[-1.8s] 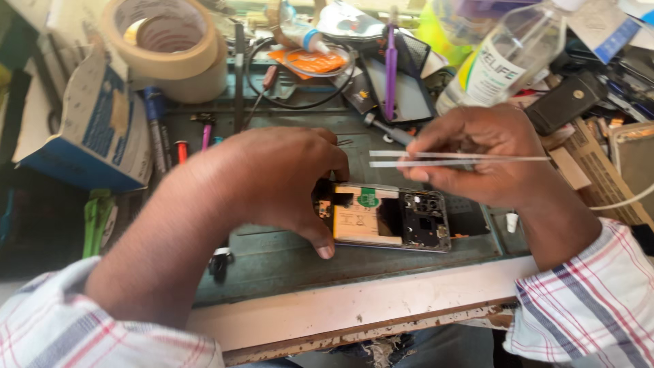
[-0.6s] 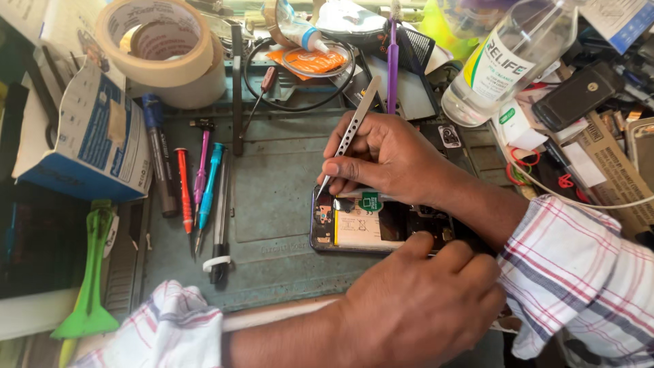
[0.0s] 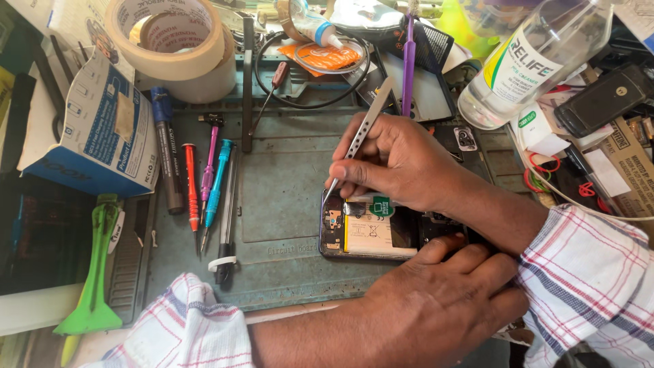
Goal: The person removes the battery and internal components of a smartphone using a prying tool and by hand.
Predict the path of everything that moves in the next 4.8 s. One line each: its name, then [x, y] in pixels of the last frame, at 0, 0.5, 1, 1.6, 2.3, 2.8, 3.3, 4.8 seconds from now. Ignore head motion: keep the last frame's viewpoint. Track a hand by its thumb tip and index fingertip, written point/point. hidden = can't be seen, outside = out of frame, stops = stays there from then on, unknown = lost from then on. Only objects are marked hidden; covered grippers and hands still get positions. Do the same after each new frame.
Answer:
silver metal tweezers: [360, 137] [361, 155] [360, 166] [353, 200] [361, 195] [395, 240] [392, 234] [389, 237]
opened smartphone with exposed battery: [388, 229] [390, 234] [385, 238] [383, 259] [378, 259] [378, 251] stops
left hand: [487, 326]/[507, 309] [464, 349]/[497, 302] [473, 330]/[490, 302] [480, 331]/[489, 289] [481, 330]/[493, 290] [480, 330]/[489, 303] [481, 331]/[490, 300] [475, 329]/[488, 297]
right hand: [339, 170]/[342, 165] [339, 203]/[345, 192] [337, 214]/[341, 201] [333, 251]/[339, 239] [332, 247]/[344, 235] [352, 282]/[374, 255] stops

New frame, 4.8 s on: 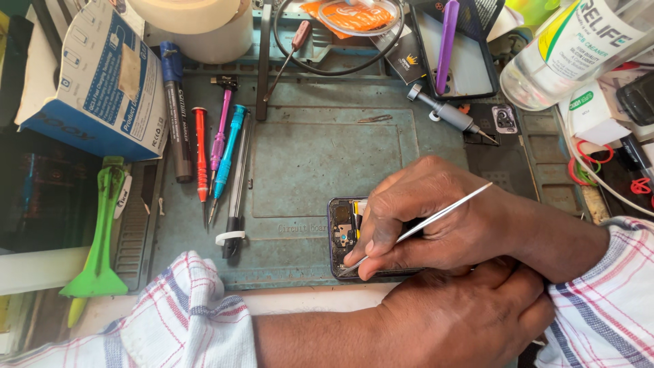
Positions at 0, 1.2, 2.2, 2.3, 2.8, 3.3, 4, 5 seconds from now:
silver metal tweezers: [419, 227] [424, 234] [421, 234] [425, 217] [429, 236] [425, 214] [423, 210] [423, 200]
right hand: [373, 277]/[400, 247] [383, 272]/[403, 254] [374, 282]/[386, 254] [367, 250]/[388, 229] [368, 264]/[398, 243] [364, 236]/[390, 221] [361, 235]/[390, 220] [363, 219]/[391, 207]

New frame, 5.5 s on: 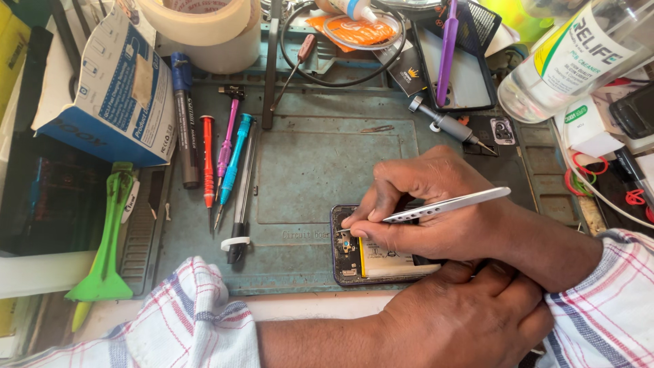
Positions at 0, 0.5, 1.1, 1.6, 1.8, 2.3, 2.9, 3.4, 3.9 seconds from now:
silver metal tweezers: [427, 211] [424, 207] [456, 157] [487, 88] [455, 66] [437, 103] [441, 96] [408, 130] [382, 130]
opened smartphone with exposed battery: [405, 254] [406, 251] [407, 244] [396, 235] [392, 231] stops
left hand: [505, 346]/[518, 314] [507, 348]/[522, 313] [525, 343]/[529, 309] [531, 296]/[546, 276] [405, 149]/[391, 121] [362, 128]/[362, 130] [367, 134]/[358, 122] [369, 150]/[362, 131] [369, 179]/[353, 164]
right hand: [365, 232]/[392, 218] [365, 222]/[392, 211] [392, 173]/[409, 151] [429, 113]/[451, 134] [438, 96]/[472, 96] [437, 116]/[429, 85] [436, 106]/[426, 79] [409, 137]/[399, 118] [396, 167]/[382, 141]

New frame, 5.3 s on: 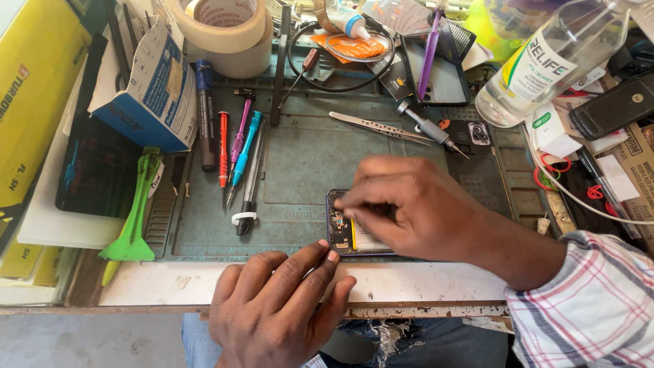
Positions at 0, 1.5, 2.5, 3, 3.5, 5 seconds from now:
left hand: [345, 275]/[330, 254] [337, 267]/[328, 258] [336, 265]/[328, 255] [336, 263]/[327, 256] [335, 264]/[326, 257] [329, 264]/[321, 247]
right hand: [350, 217]/[341, 205] [351, 227]/[341, 220] [352, 230]/[343, 222] [355, 243]/[352, 240] [361, 254]/[349, 251] [367, 243]/[344, 246]

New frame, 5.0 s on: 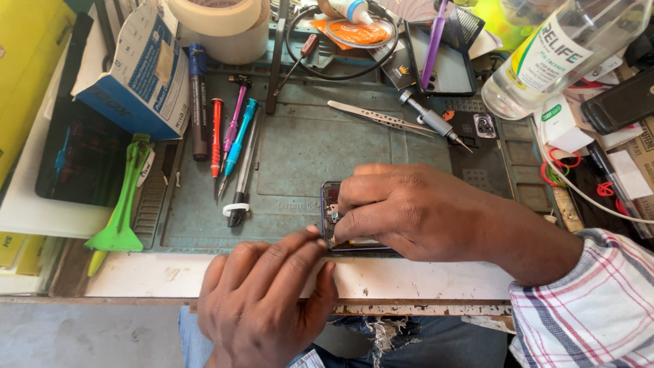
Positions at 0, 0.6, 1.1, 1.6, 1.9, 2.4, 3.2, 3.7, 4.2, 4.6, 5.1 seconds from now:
left hand: [325, 255]/[317, 238] [319, 256]/[323, 225] [320, 259]/[315, 223] [333, 257]/[326, 226] [329, 256]/[326, 228] stops
right hand: [365, 235]/[340, 237] [370, 236]/[352, 236] [388, 222]/[381, 215] [351, 189]/[347, 179] [344, 191]/[341, 181] [341, 202]/[335, 190] [344, 189]/[338, 180] stops

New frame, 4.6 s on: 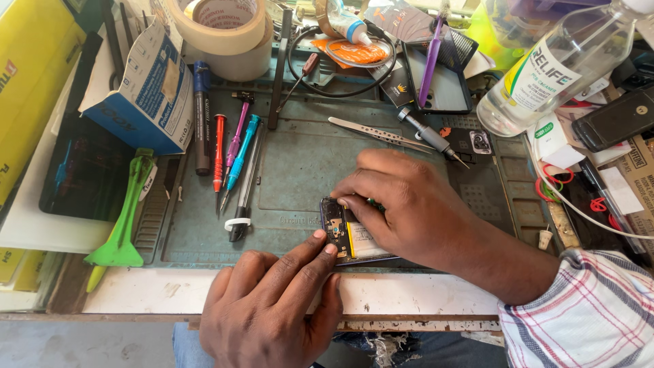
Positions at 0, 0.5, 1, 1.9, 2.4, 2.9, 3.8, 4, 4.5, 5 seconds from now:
left hand: [328, 270]/[329, 245] [328, 270]/[329, 245] [330, 271]/[330, 244] [332, 270]/[329, 242] [328, 271]/[328, 243] [328, 270]/[328, 242] [331, 272]/[325, 260] stops
right hand: [345, 204]/[341, 194] [345, 202]/[340, 191] [346, 213]/[340, 204] [344, 223]/[339, 213] [346, 222]/[340, 213] [350, 230]/[342, 221] [352, 255]/[343, 248] [348, 238]/[341, 230] [353, 252]/[346, 246] [350, 241]/[343, 233]

